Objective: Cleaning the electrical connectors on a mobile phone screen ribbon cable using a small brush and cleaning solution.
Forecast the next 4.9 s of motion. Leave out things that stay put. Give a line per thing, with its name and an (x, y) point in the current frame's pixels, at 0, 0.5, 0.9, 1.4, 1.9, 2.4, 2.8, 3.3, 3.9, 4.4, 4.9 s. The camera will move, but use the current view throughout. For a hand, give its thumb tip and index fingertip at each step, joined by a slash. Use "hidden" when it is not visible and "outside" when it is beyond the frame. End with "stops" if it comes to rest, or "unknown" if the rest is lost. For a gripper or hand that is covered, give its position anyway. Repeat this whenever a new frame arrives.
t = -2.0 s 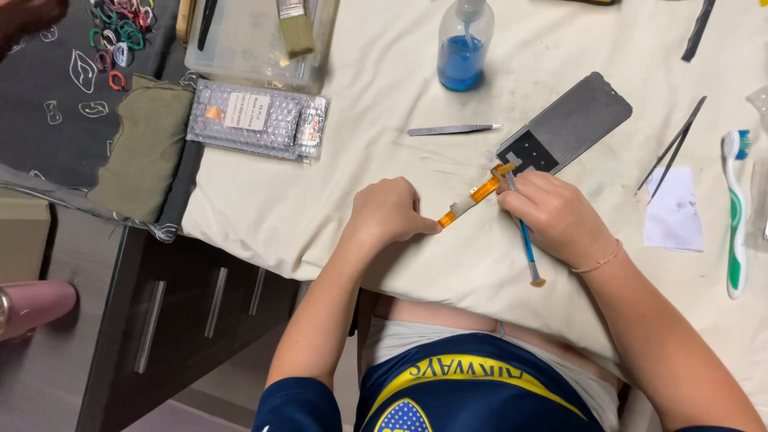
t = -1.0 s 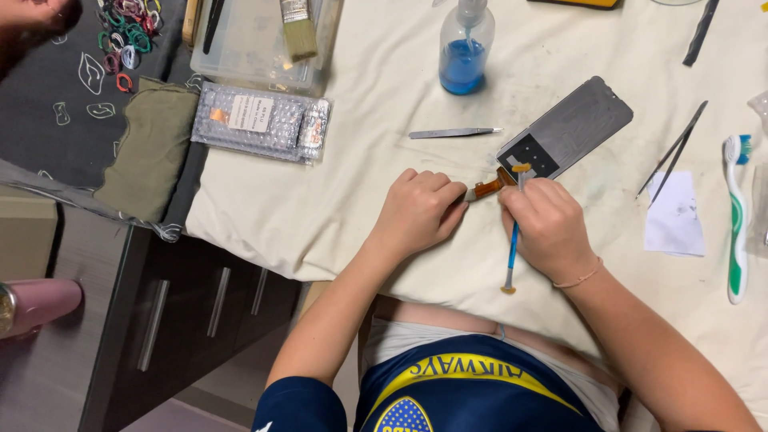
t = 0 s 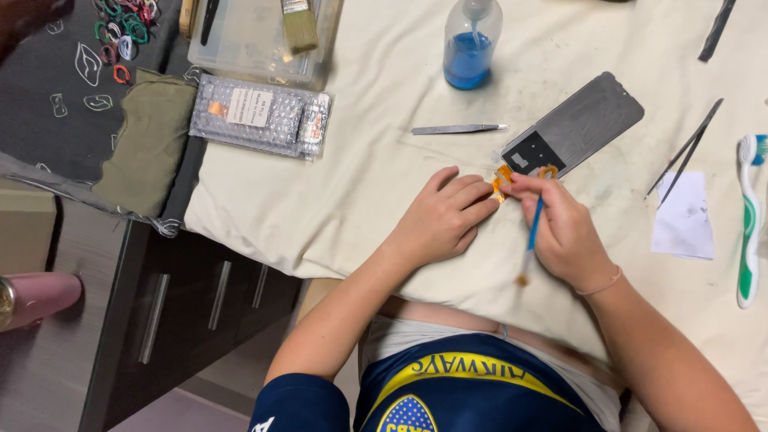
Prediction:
phone screen with orange ribbon cable: (572, 126) (567, 128) (567, 126) (569, 127) (568, 127) (564, 129) (564, 129) (564, 139) (574, 127) (565, 127) (573, 129)
small blue-handled brush: (534, 226) (560, 184) (565, 186) (572, 166) (563, 172) (544, 189) (475, 221) (658, 147) (618, 144) (642, 104) (612, 166)
left hand: (478, 214)/(496, 203) (474, 217)/(490, 204) (480, 211)/(490, 205) (478, 216)/(488, 208) (488, 223)/(493, 206) (530, 289)/(496, 229) (533, 304)/(499, 260) (542, 277)/(490, 194) (548, 243)/(521, 166) (543, 235)/(517, 172) (542, 236)/(515, 180)
right hand: (527, 197)/(518, 190) (518, 184)/(513, 196) (519, 185)/(513, 196) (525, 167)/(516, 185) (504, 164)/(502, 169) (485, 186)/(486, 193) (438, 220)/(439, 223) (611, 118)/(593, 121) (552, 149)/(538, 165) (584, 118)/(571, 128) (553, 171)/(542, 186)

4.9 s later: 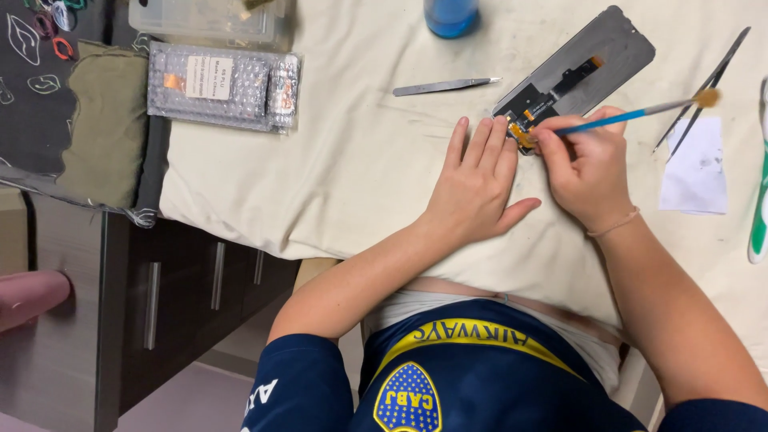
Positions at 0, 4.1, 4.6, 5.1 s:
phone screen with orange ribbon cable: (574, 79) (611, 40) (613, 43) (609, 30)
small blue-handled brush: (618, 119) outside outside (670, 40)
left hand: (540, 202)/(509, 143) (553, 94)/(579, 57) (556, 89)/(580, 51) (538, 92)/(574, 36)
right hand: (551, 129)/(539, 147) outside outside (570, 64)/(564, 70)

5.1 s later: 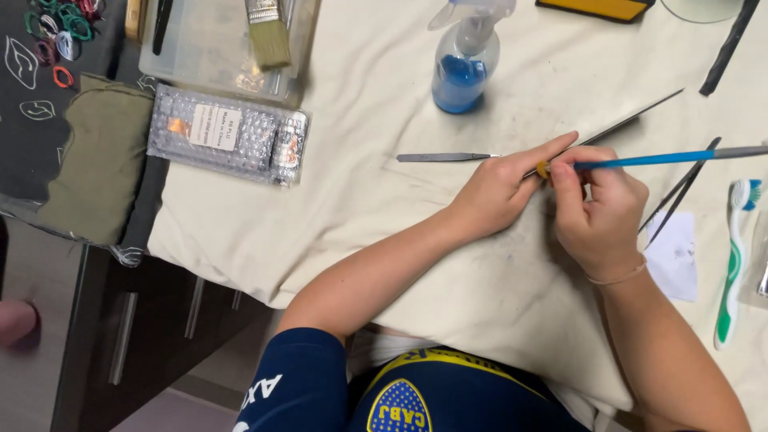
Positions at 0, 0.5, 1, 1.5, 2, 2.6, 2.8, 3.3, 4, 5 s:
small blue-handled brush: (658, 158) (641, 180) (667, 159) (647, 184) (638, 179) (680, 157) (665, 162) (691, 142) (718, 119) (729, 150)
left hand: (534, 176)/(571, 134) (544, 174)/(576, 135) (548, 173)/(578, 137) (546, 166)/(578, 136) (547, 168)/(580, 147) (547, 165)/(578, 142) (553, 163)/(581, 140) (548, 171)/(577, 142) stops
right hand: (567, 162)/(561, 166) (552, 174)/(547, 174) (586, 156)/(583, 159) (562, 162)/(554, 160) (553, 165)/(549, 167) (585, 148)/(580, 153) (575, 154)/(568, 160) (599, 145)/(587, 160) (636, 133)/(623, 152) (635, 135)/(616, 143)

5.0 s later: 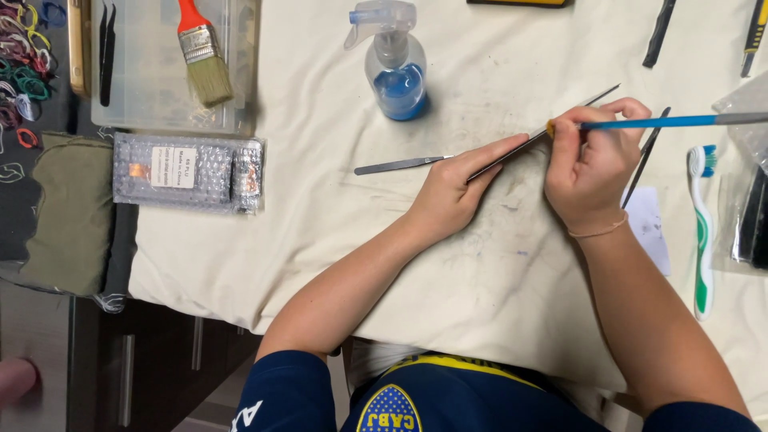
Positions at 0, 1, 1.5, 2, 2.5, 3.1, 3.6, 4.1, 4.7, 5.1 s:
small blue-handled brush: (666, 122) (710, 81) (709, 78) (702, 84) (686, 85) (670, 83) (658, 97) (656, 107) (631, 135) (627, 137)
right hand: (575, 119)/(560, 128) (655, 75)/(638, 85) (648, 75)/(632, 84) (641, 82)/(627, 88) (607, 94)/(595, 98) (603, 99)/(588, 112) (586, 111)/(566, 120) (577, 116)/(563, 132) (552, 133)/(542, 148) (545, 135)/(536, 151)

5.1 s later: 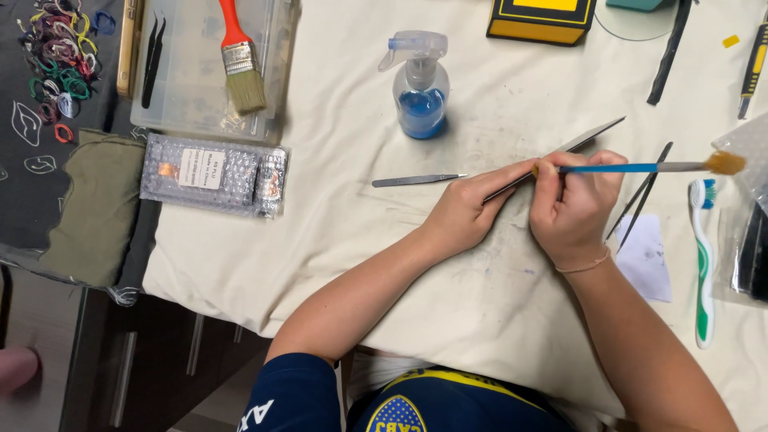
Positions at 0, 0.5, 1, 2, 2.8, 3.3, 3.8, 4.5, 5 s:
small blue-handled brush: (631, 168) (635, 194) (609, 187) (555, 211) (594, 194) (632, 165) (657, 156) (675, 137) (695, 128)
right hand: (555, 161)/(546, 176) (549, 167)/(547, 172) (529, 176)/(528, 178) (495, 196)/(499, 197) (518, 182)/(519, 184) (552, 163)/(543, 172) (580, 152)/(566, 163) (613, 133)/(600, 136) (659, 118)/(647, 122)

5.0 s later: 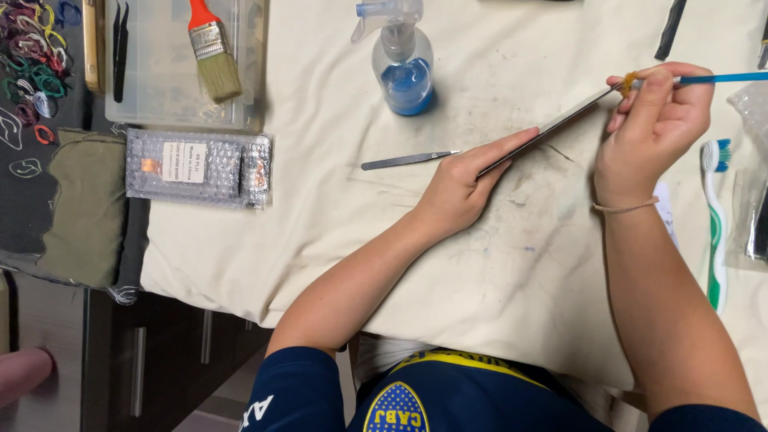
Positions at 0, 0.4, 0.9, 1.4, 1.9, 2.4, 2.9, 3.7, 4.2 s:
small blue-handled brush: (708, 79) (708, 82) (702, 88) (666, 111) (629, 136) (635, 173) (540, 209) (585, 186) (686, 113)
right hand: (667, 72)/(654, 77) (662, 72)/(651, 78) (617, 93)/(599, 102) (573, 119)/(560, 133) (537, 132)/(536, 139) (536, 141)/(536, 141) (479, 181)/(482, 177) (514, 150)/(518, 148) (615, 96)/(594, 104)

